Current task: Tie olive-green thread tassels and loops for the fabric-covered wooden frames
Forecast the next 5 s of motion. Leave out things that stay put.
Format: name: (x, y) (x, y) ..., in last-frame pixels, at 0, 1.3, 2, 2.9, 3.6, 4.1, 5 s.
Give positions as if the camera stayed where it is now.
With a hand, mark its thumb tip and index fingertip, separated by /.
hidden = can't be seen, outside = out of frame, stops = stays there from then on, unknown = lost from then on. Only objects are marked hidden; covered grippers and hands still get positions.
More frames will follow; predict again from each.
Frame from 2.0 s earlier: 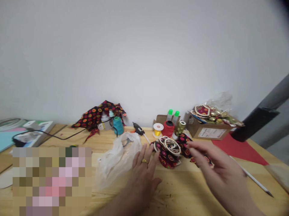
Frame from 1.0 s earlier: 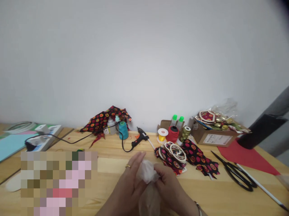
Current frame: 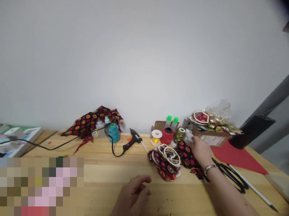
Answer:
round wooden lattice frame: (172, 155) (147, 199) (122, 176) stops
flower-shaped fabric-covered frame: (168, 157) (165, 154) (155, 157) (163, 190) (160, 196) (151, 174) (156, 171)
left hand: (146, 186)/(150, 180) (146, 181)/(147, 179) (144, 161)/(145, 155) (157, 176)/(157, 172) (161, 180)/(165, 177) (151, 164)/(153, 161) (155, 181)/(153, 155)
right hand: (193, 141)/(191, 140) (155, 186)/(157, 157) (154, 167)/(162, 143) (158, 165)/(159, 165) (171, 152)/(172, 153) (157, 164)/(157, 170) (161, 160)/(157, 172)

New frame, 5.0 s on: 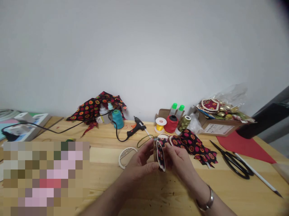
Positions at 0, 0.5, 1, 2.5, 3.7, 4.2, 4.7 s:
flower-shaped fabric-covered frame: (160, 155) (159, 153) (154, 150) (152, 164) (146, 170) stops
stack of wooden frames with fabric: (165, 140) (165, 140) (165, 140) (165, 140) (173, 149) (184, 144) (187, 153)
left hand: (159, 163)/(157, 140) (162, 163)/(161, 141) (147, 144)/(157, 143) (153, 153)/(156, 152) (152, 168)/(156, 158) stops
right hand: (165, 145)/(161, 155) (158, 168)/(158, 142) (169, 150)/(160, 142) (154, 169)/(151, 171) (176, 154)/(171, 136) (176, 152)/(172, 150) (187, 126)/(186, 119)

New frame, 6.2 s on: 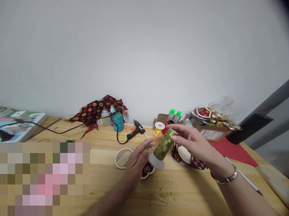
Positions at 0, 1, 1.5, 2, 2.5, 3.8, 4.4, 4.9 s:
olive-green thread spool: (164, 147) (164, 137) stops
left hand: (148, 148)/(152, 141) (141, 152)/(144, 153) (153, 164)/(154, 167) (160, 172)/(158, 178) (154, 170)/(157, 174) (161, 160)/(160, 162) (161, 160)/(162, 162) (164, 155)/(167, 156)
right hand: (171, 136)/(166, 127) (169, 136)/(161, 127) (166, 136)/(160, 144) (218, 92)/(204, 91) (206, 161)/(198, 157) (162, 147)/(167, 156) (167, 143)/(165, 145) (162, 135)/(160, 139)

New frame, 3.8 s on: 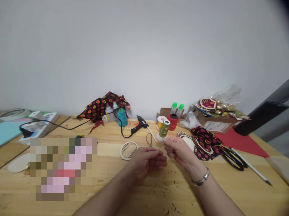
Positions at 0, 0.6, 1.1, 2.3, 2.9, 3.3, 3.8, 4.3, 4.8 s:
left hand: (163, 151)/(162, 153) (163, 151)/(164, 153) (165, 146)/(168, 147) (174, 129)/(177, 133) (173, 134)/(174, 138) (173, 135)/(173, 138) (164, 136)/(165, 140) (159, 133)/(160, 138) (164, 140)/(167, 148)
right hand: (163, 139)/(168, 147) (168, 135)/(166, 137) (162, 127)/(161, 131) (176, 89)/(178, 89) (181, 91)/(183, 90) (183, 91)/(181, 93) (187, 100)/(189, 106) (196, 116)/(196, 122) (183, 136)/(177, 136)

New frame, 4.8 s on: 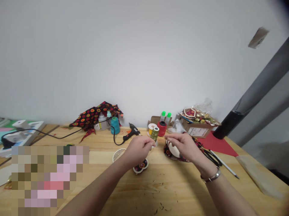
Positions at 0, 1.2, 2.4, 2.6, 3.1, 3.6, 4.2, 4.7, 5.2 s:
large black scissors: (211, 157) (211, 157) (211, 157) (211, 157) (211, 157) (211, 157) (211, 157) (211, 157) (205, 155)
left hand: (153, 144)/(155, 150) (156, 150)/(159, 153) (161, 142)/(159, 146) (160, 143)/(160, 147) (158, 144)/(156, 147) (157, 145)/(156, 148) (154, 144)/(154, 146) (151, 150)/(152, 154) (142, 144)/(143, 146)
right hand: (168, 140)/(164, 141) (168, 162)/(166, 161) (157, 132)/(157, 132) (156, 131)/(157, 131) (156, 132)/(156, 134) (157, 134)/(159, 137) (161, 136)/(163, 141) (148, 155)/(151, 164) (207, 154)/(204, 155)

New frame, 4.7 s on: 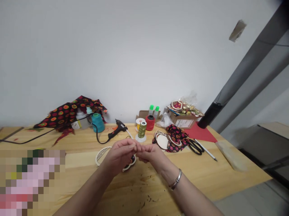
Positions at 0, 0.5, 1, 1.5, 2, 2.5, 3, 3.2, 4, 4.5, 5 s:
large black scissors: (194, 146) (190, 145) (190, 143) (190, 141) (141, 140) stops
left hand: (136, 147)/(137, 150) (126, 141)/(128, 142) (123, 142)/(125, 142) (119, 144)/(128, 142) (126, 153)/(136, 145) stops
right hand: (134, 152)/(137, 160) (192, 144)/(189, 145) unknown

